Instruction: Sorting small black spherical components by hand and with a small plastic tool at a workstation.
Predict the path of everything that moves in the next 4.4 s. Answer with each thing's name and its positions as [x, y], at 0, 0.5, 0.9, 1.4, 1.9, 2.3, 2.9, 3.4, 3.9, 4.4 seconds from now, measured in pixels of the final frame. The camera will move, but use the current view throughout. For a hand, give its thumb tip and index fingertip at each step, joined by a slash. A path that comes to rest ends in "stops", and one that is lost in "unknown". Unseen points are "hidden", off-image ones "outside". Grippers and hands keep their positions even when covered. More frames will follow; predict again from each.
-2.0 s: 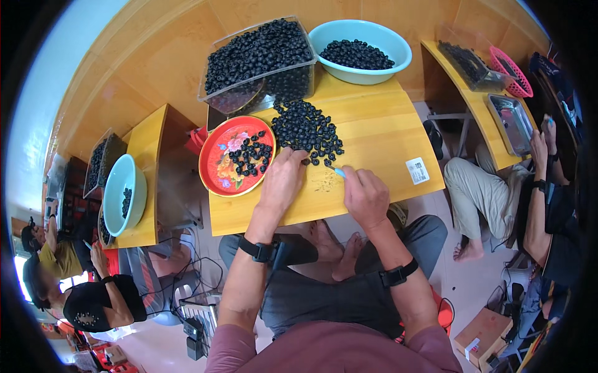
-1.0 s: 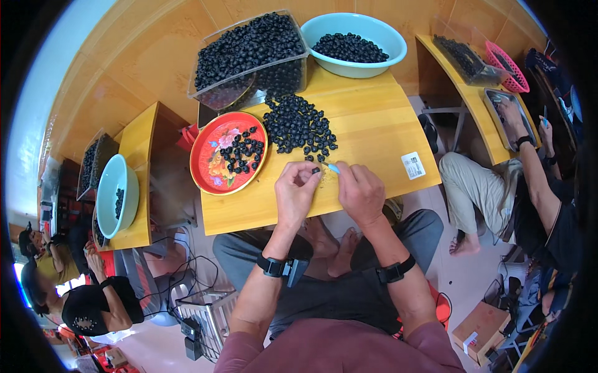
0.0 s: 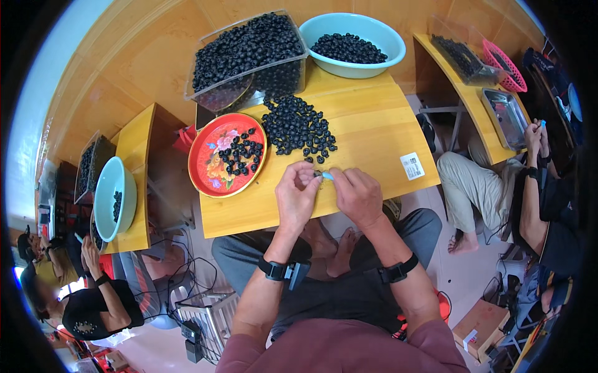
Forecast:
small blue-handled knife: [327, 175] [332, 170] [336, 168] [335, 166] [335, 165] [335, 168] [327, 177] [329, 173] [336, 170] [335, 167]
small black bead: [309, 159] [309, 159] [309, 159] [308, 162] [306, 165] [310, 172] [317, 173] [313, 174] [316, 173] hidden
left hand: [319, 178]/[309, 166] [316, 175]/[314, 165] [283, 165]/[279, 158] [311, 167]/[314, 159] [306, 168]/[305, 162] [313, 175]/[311, 166] [318, 179]/[313, 165] [317, 178]/[308, 163] [318, 176]/[316, 169] [260, 158]/[260, 149]

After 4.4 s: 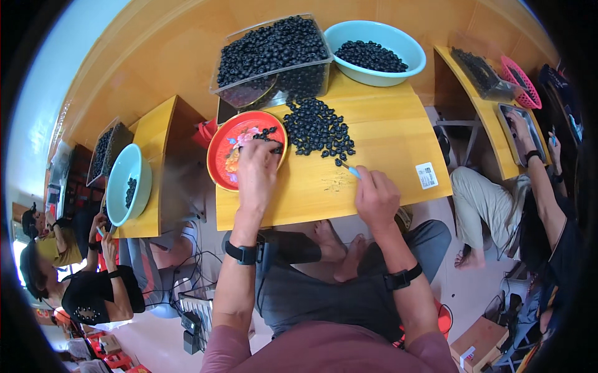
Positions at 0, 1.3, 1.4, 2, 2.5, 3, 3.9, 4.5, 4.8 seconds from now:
small blue-handled knife: [352, 171] [353, 172] [352, 172] [344, 179] [344, 178] [349, 173] [350, 172] [349, 173] [343, 179]
small black bead: [338, 162] [331, 173] [331, 174] [335, 175] [335, 175] [330, 172] hidden hidden hidden
small black bead: hidden hidden hidden hidden hidden hidden [320, 156] [328, 171] [332, 174]
left hand: [279, 156]/[280, 147] [333, 174]/[332, 167] [334, 176]/[333, 169] [335, 180]/[333, 167] [337, 179]/[329, 169] [332, 176]/[329, 167] [321, 160]/[322, 150] [332, 175]/[328, 166] [334, 178]/[329, 166]

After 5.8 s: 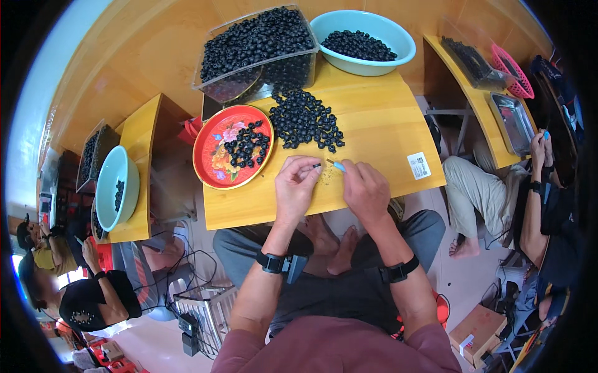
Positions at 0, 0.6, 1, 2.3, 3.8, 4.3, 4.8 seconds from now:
small black bead: hidden hidden hidden hidden [313, 158] [317, 169] [323, 171]

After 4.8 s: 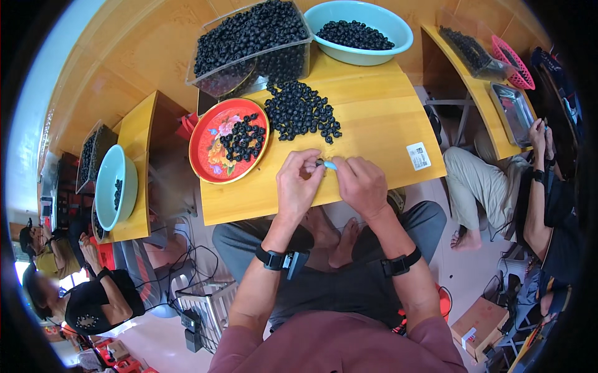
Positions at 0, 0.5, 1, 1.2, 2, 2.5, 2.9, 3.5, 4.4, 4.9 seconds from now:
small blue-handled knife: [330, 165] [330, 164] [332, 156] [338, 156] [358, 143] [355, 145] [354, 145] [350, 146] [348, 148] [327, 163]
left hand: [321, 167]/[317, 152] [321, 167]/[312, 151] [317, 162]/[314, 150] [317, 164]/[316, 155] [352, 133]/[352, 109] [335, 138]/[331, 114] [306, 159]/[299, 150] [315, 161]/[307, 156] stops
right hand: [339, 168]/[338, 161] [340, 168]/[339, 159] [344, 163]/[342, 155] [347, 162]/[346, 155] [361, 150]/[362, 140] [359, 152]/[360, 141] [359, 153]/[360, 143] [357, 155]/[358, 144] [355, 157]/[356, 146] [340, 165]/[337, 156]

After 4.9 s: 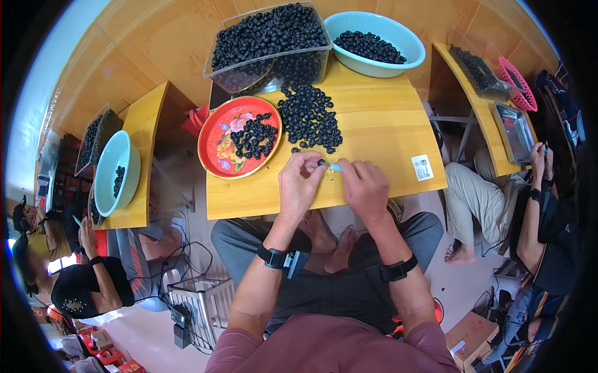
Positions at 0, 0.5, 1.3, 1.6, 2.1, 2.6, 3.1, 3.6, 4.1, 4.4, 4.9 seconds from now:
small black bead: [295, 150] [295, 150] [295, 150] [295, 150] [295, 150] [297, 154] [317, 161] [323, 163] [325, 164] [319, 162] [320, 161]
left hand: [323, 166]/[317, 156] [325, 170]/[320, 158] [324, 170]/[315, 162] [320, 167]/[315, 157] [261, 139]/[260, 129] [300, 160]/[292, 153] [322, 165]/[319, 156] [325, 169]/[322, 153] [327, 169]/[319, 154] [324, 166]/[312, 160] [323, 164]/[319, 158]

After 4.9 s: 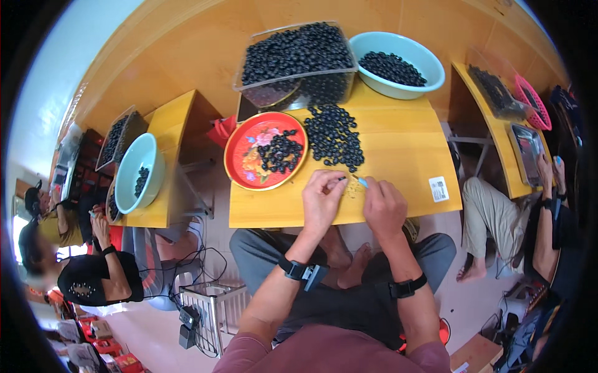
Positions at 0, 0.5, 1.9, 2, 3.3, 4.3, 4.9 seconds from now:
left hand: [343, 181]/[340, 175] [307, 166]/[312, 155] [346, 186]/[344, 170] [346, 186]/[344, 170] [314, 164]/[315, 156] [345, 182]/[339, 174] [348, 187]/[343, 172]

